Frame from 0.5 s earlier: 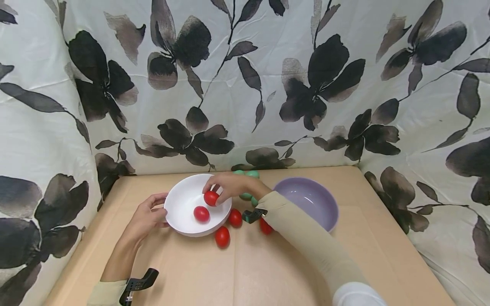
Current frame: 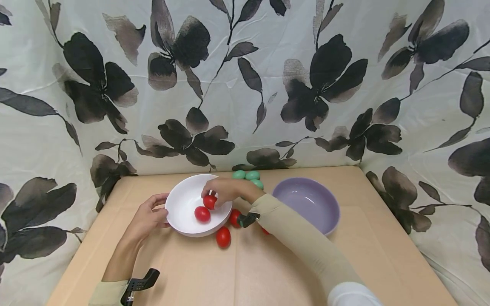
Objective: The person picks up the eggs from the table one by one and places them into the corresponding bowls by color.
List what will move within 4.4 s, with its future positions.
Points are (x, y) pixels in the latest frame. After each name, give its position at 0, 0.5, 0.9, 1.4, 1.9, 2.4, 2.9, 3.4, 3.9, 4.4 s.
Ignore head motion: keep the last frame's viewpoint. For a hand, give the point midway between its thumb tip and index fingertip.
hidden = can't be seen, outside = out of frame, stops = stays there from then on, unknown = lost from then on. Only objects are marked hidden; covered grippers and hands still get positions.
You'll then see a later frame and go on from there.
right hand: (206, 204) (207, 209) (207, 201) (215, 194) (227, 200) (232, 206) (235, 204) (236, 212) (233, 216) (231, 217)

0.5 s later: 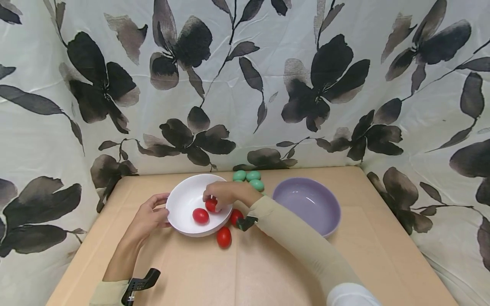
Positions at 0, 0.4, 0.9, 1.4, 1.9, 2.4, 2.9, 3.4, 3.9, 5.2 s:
red egg: (236, 218) (236, 218) (236, 218) (236, 218) (236, 218) (236, 218) (236, 218) (236, 216) (236, 217) (241, 205)
right hand: (207, 209) (208, 201) (216, 193) (228, 200) (233, 205) (236, 204) (236, 211) (234, 216) (232, 217) (237, 205)

